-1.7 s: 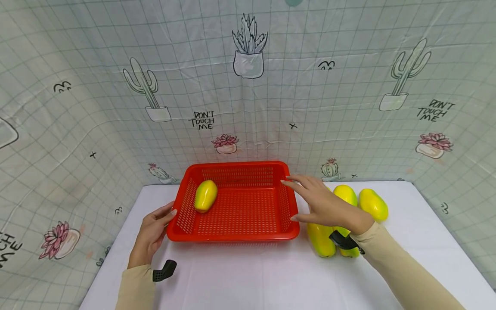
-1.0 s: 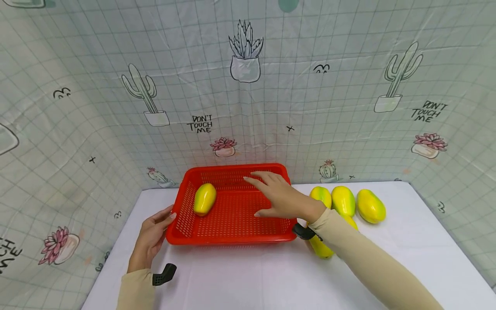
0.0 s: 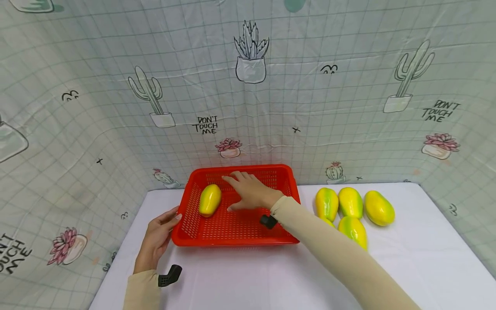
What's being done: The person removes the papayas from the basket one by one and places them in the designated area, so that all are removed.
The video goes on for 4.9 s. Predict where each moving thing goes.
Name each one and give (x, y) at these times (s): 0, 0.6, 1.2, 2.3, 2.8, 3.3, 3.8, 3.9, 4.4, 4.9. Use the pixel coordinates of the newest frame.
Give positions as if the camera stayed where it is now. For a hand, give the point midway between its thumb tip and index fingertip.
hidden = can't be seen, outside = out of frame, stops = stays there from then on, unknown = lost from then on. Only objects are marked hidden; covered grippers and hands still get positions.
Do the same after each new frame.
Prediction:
yellow-green papaya: (210, 200) (210, 200) (210, 200) (207, 204) (209, 210) (211, 216) (214, 218) (215, 218) (222, 220) (230, 219)
right hand: (227, 193) (217, 195) (214, 196) (208, 204) (210, 211) (210, 214) (215, 217) (216, 218) (222, 219) (231, 220)

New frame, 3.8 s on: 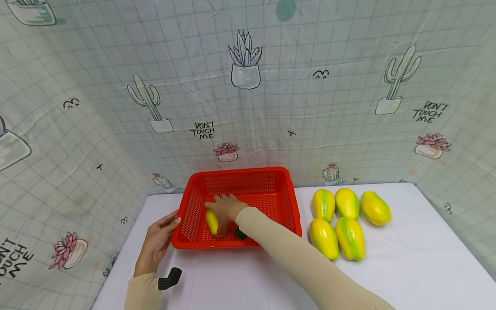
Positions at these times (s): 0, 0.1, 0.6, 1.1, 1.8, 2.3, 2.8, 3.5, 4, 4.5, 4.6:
yellow-green papaya: (213, 220) (214, 221) (220, 222) (228, 221) (244, 205) (260, 198) (280, 193) (307, 190) (324, 197) (346, 199) (350, 199)
right hand: (213, 220) (215, 221) (220, 221) (230, 222) (243, 206) (259, 200) (278, 195) (305, 193) (323, 200) (344, 203) (348, 204)

